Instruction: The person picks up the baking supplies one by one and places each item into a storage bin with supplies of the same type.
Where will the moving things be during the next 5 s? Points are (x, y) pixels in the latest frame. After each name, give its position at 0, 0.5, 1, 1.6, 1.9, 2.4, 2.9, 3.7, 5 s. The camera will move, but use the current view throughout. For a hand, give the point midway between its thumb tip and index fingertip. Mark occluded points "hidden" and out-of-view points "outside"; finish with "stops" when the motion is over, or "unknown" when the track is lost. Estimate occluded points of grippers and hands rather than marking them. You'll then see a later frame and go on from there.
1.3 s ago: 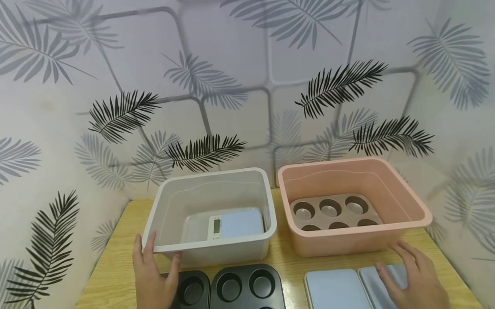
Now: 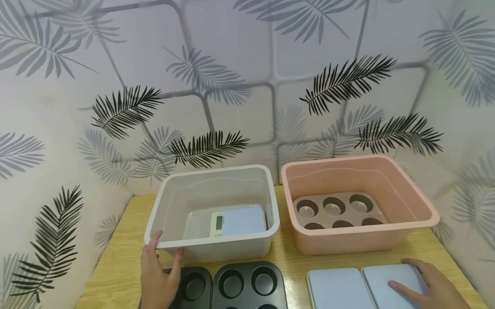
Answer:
white kitchen scale with light blue top: (397, 294) (401, 295) (407, 294) (413, 295) (415, 296) (424, 296) (428, 293) (382, 291) (309, 249)
right hand: (386, 261) (389, 263) (392, 261) (395, 264) (395, 269) (409, 276) (424, 270) (403, 268) (336, 234)

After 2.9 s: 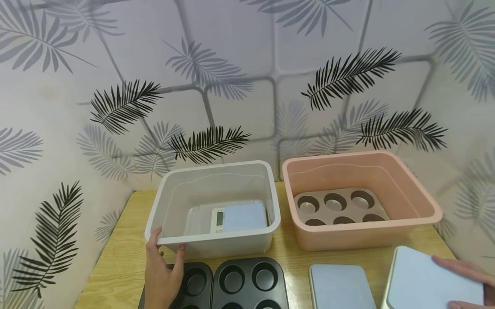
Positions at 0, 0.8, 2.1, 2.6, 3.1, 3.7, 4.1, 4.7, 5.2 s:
white kitchen scale with light blue top: (429, 290) (383, 286) (314, 246) (280, 208) (252, 193) (237, 187) (232, 193) (229, 198) (231, 203)
right hand: (425, 266) (404, 265) (338, 231) (303, 201) (273, 188) (254, 180) (246, 183) (239, 186) (239, 190)

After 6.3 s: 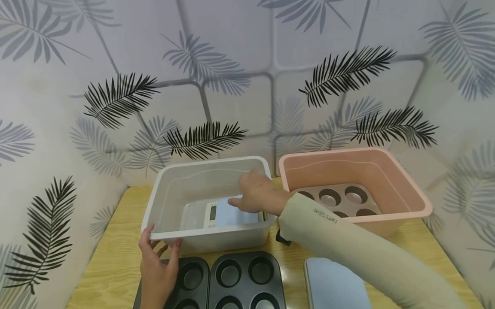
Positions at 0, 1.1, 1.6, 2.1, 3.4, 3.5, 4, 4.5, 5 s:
white kitchen scale with light blue top: (336, 288) (336, 288) (336, 288) (336, 288) (336, 288) (336, 288) (336, 288) (336, 288) (342, 272)
right hand: (239, 194) (263, 195) (286, 197) (308, 220) (326, 244) (326, 245) (328, 250) (330, 255) (334, 259)

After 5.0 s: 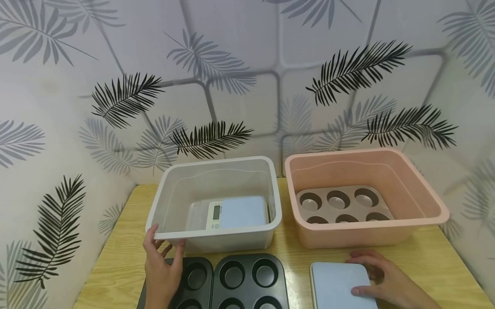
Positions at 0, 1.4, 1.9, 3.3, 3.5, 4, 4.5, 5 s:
white kitchen scale with light blue top: (343, 291) (350, 301) (346, 298) (301, 248) (293, 238) (273, 207) (262, 187) (248, 173)
right hand: (342, 264) (348, 272) (352, 271) (327, 221) (319, 211) (299, 187) (286, 170) (268, 159)

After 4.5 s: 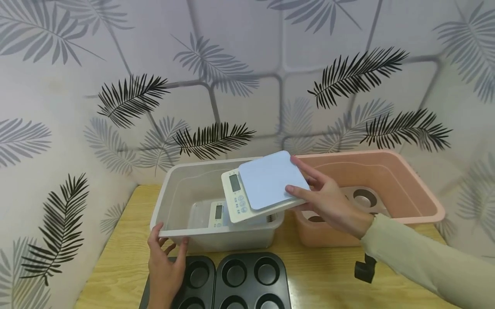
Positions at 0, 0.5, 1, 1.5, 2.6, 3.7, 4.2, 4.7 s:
white kitchen scale with light blue top: (265, 186) (251, 172) (242, 174) (230, 187) (231, 208) stops
left hand: (182, 224) (181, 225) (181, 225) (181, 224) (181, 224) (181, 224) (177, 227) (164, 241)
right hand: (288, 170) (270, 159) (257, 158) (245, 168) (255, 179) (279, 178) (299, 182) (319, 192)

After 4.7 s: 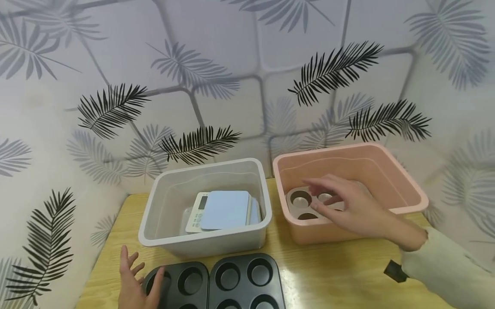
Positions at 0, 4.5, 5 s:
right hand: (303, 190) (406, 193) (406, 192)

